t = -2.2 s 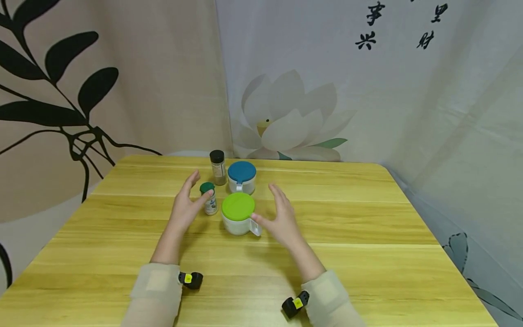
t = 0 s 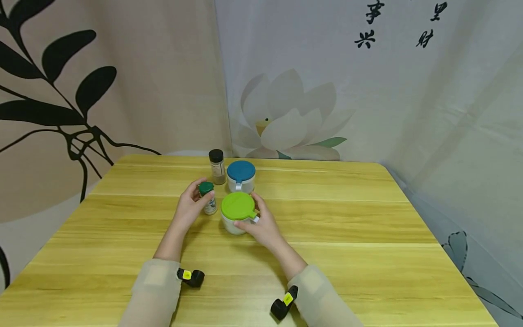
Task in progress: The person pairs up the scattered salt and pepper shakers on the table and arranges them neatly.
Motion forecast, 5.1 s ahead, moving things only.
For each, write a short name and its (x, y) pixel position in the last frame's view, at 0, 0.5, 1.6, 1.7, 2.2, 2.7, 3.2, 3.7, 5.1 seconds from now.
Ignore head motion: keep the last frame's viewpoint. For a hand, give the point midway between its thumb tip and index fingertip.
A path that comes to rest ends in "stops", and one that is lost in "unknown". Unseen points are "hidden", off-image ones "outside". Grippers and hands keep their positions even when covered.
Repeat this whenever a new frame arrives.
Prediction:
small shaker with dark green cap: (208, 198) (208, 198) (209, 198) (209, 198) (208, 198) (209, 198) (209, 197) (210, 196) (223, 197)
white seasoning jar with lime green lid: (239, 213) (239, 213) (239, 212) (239, 212) (240, 212) (241, 211) (244, 210) (247, 207) (266, 200)
left hand: (206, 184) (206, 185) (206, 185) (206, 185) (207, 186) (207, 185) (207, 184) (208, 183) (222, 185)

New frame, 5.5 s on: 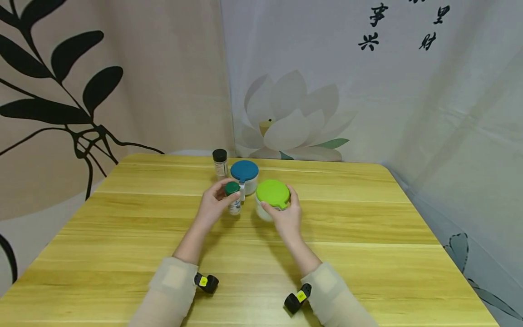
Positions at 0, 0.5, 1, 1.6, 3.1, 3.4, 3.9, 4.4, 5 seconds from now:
small shaker with dark green cap: (234, 198) (240, 200) (246, 202) (255, 203) (280, 205) (285, 205) (293, 206) (301, 206) (305, 206)
white seasoning jar with lime green lid: (273, 200) (280, 199) (286, 201) (294, 202) (323, 205) (328, 206) (334, 208) (339, 209) (342, 210)
left hand: (233, 187) (240, 190) (245, 191) (255, 192) (282, 193) (287, 193) (295, 194) (303, 195) (307, 195)
right hand: (270, 193) (277, 193) (283, 194) (292, 195) (320, 198) (326, 198) (333, 200) (338, 201) (342, 203)

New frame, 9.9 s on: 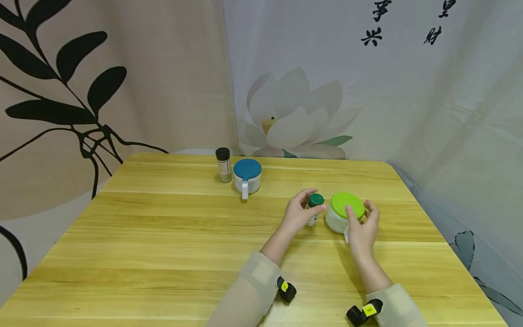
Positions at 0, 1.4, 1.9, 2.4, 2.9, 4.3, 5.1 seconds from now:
left hand: (317, 196) (311, 188) (309, 186) (306, 184) (301, 183) (277, 176) (258, 173)
right hand: (354, 203) (353, 198) (351, 196) (347, 195) (342, 194) (327, 189) (312, 185)

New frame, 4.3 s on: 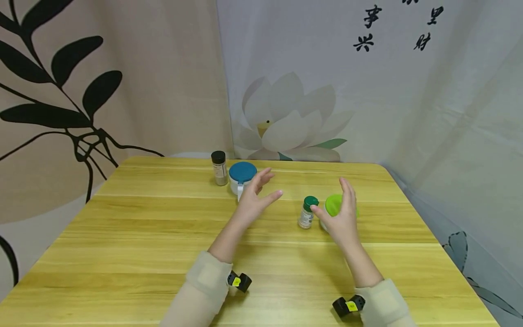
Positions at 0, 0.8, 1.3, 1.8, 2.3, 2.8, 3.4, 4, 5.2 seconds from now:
left hand: (272, 178) (253, 176) (244, 173) (233, 175) (223, 173) (216, 174) (209, 177) (206, 174) (205, 162)
right hand: (321, 191) (306, 187) (301, 185) unknown

